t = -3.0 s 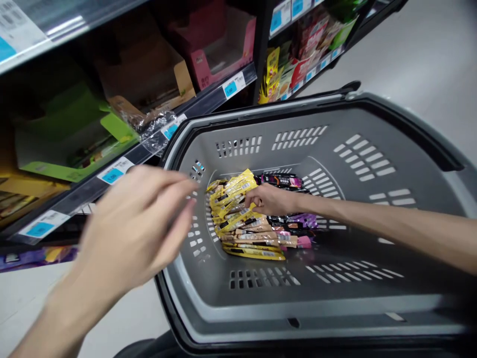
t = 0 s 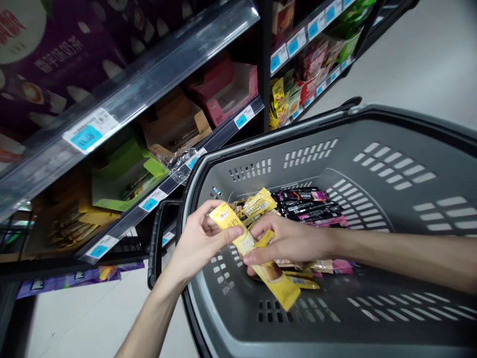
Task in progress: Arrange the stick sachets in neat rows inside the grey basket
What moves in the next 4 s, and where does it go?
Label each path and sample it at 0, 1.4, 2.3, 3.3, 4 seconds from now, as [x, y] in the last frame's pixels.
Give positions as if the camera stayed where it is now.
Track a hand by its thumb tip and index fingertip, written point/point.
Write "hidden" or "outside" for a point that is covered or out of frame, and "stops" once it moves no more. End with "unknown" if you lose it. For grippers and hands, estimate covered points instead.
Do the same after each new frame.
yellow milk tea sachet: [253, 255] [253, 230] [249, 228] [252, 232] [249, 235]
yellow milk tea sachet: [268, 242] [290, 251] stops
left hand: [246, 233]/[232, 211] [254, 243]/[235, 202] [253, 253]/[240, 206] [251, 239]/[236, 205] [253, 245]/[237, 208]
right hand: [243, 265]/[250, 270] [244, 211]/[246, 220] [243, 215]/[255, 224] [243, 232]/[244, 230] [243, 213]/[261, 228]

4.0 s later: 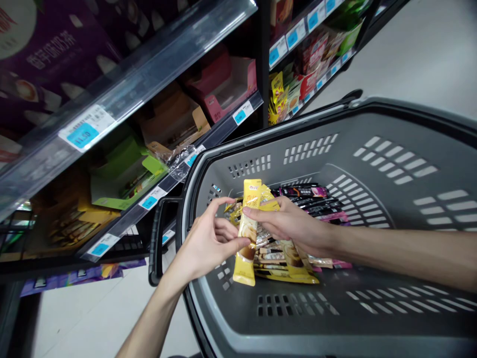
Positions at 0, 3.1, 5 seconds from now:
yellow milk tea sachet: [248, 232] [175, 211] hidden
yellow milk tea sachet: [289, 249] [278, 223] [290, 228]
left hand: [252, 241]/[236, 205] [167, 245]/[156, 237] unknown
right hand: [242, 210]/[261, 224] [234, 242]/[247, 229] [268, 161]/[294, 184]

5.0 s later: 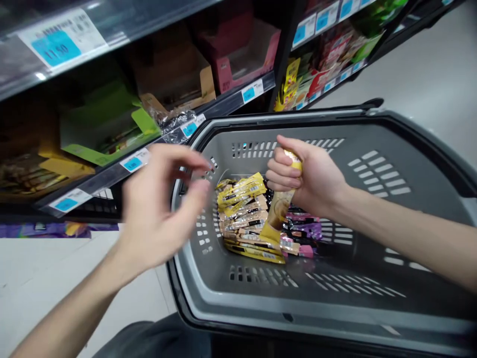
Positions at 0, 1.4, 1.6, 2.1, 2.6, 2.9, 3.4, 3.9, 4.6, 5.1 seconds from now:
yellow milk tea sachet: [279, 206] [259, 179] [257, 174] [251, 190] [247, 193] [247, 193] [246, 200] stops
right hand: [274, 138]/[295, 164] [241, 195]/[246, 197] [241, 194]/[239, 191] [239, 196]/[242, 206] [244, 209]/[234, 197] [241, 205]/[243, 204] [238, 201]/[240, 209] [237, 198]/[235, 209] [237, 197]/[242, 212] [239, 189]/[241, 206]

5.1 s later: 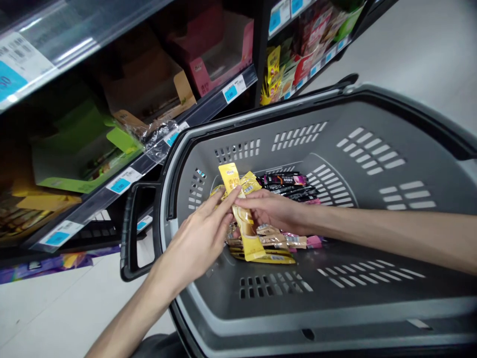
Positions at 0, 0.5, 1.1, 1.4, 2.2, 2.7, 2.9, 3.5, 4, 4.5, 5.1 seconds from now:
yellow milk tea sachet: [241, 211] [242, 220] [238, 198] [233, 198] [206, 185] [204, 184] [205, 185] [202, 191] [213, 199] [212, 210] [208, 214]
yellow milk tea sachet: [267, 261] [267, 261] [267, 261] [267, 261] [260, 258] [256, 245] [253, 238] [256, 218] [243, 211] [231, 218] [225, 231]
yellow milk tea sachet: [274, 253] [274, 253] [274, 253] [274, 253] [256, 250] [249, 239] [259, 246] [247, 200] [240, 168] [254, 165] [249, 180]
left hand: [230, 218]/[239, 187] [229, 223]/[244, 190] [237, 218]/[217, 171] [235, 214]/[223, 180] [219, 201]/[216, 186] [218, 202]/[214, 184] [219, 203]/[215, 184] [216, 201]/[211, 187] [224, 205]/[220, 203] [239, 222]/[231, 197] [240, 227]/[222, 199]
right hand: [231, 202]/[237, 218] [232, 213]/[234, 226] [233, 205]/[227, 215] [248, 229]/[234, 214] [284, 261]/[280, 259] [264, 236]/[268, 239] [253, 243]/[253, 232] [245, 221]/[240, 212] [254, 214]/[246, 193] [238, 199]/[233, 187] [234, 226]/[228, 205]

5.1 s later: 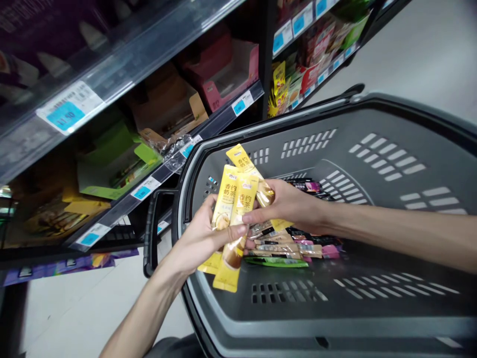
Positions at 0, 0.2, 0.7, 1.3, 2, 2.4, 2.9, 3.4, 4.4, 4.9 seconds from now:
yellow milk tea sachet: [221, 217] [222, 215] [221, 214] [225, 226] [223, 223] [208, 212] [209, 213] [209, 213] [212, 215] [213, 216]
yellow milk tea sachet: [238, 232] [237, 234] [239, 227] [246, 228] [242, 223] [226, 205] [226, 205] [226, 206] [229, 209] [231, 210]
yellow milk tea sachet: [259, 185] [260, 189] [265, 185] [266, 183] [265, 189] [253, 191] [253, 195] [247, 210] [251, 214] [252, 214]
left hand: [251, 228]/[234, 203] [254, 228]/[234, 203] [256, 236]/[239, 200] [242, 212]/[250, 209] [245, 219]/[242, 197] [228, 198]/[222, 186] [227, 199]/[223, 188] [227, 200]/[223, 188] [231, 201]/[230, 190] [231, 204]/[229, 190]
right hand: [246, 227]/[239, 209] [243, 224]/[236, 209] [242, 213]/[237, 202] [242, 200]/[245, 196] [247, 183]/[251, 202] [240, 209]/[237, 192] [243, 200]/[235, 205] [242, 199]/[239, 214] [242, 211]/[246, 221] [241, 203]/[249, 221]

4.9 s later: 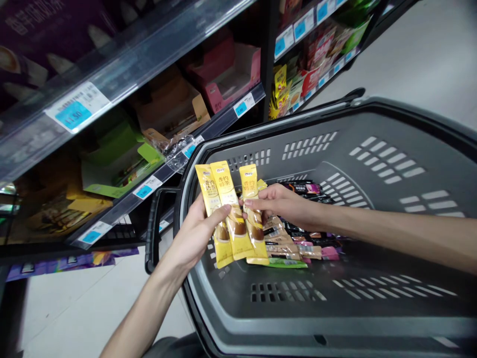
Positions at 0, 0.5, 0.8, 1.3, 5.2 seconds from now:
yellow milk tea sachet: [215, 215] [215, 214] [217, 214] [220, 216] [237, 209]
yellow milk tea sachet: [232, 210] [233, 213] [234, 213] [238, 215] [249, 209]
yellow milk tea sachet: [253, 214] [247, 207] [251, 203] [256, 230] [254, 215]
left hand: [233, 204]/[230, 190] [238, 207]/[234, 188] [240, 210]/[236, 190] [241, 213]/[239, 195] [241, 218]/[240, 200]
right hand: [242, 203]/[249, 221] [243, 208]/[240, 214] [243, 206]/[245, 214] [244, 216]/[249, 204] [242, 208]/[237, 207]

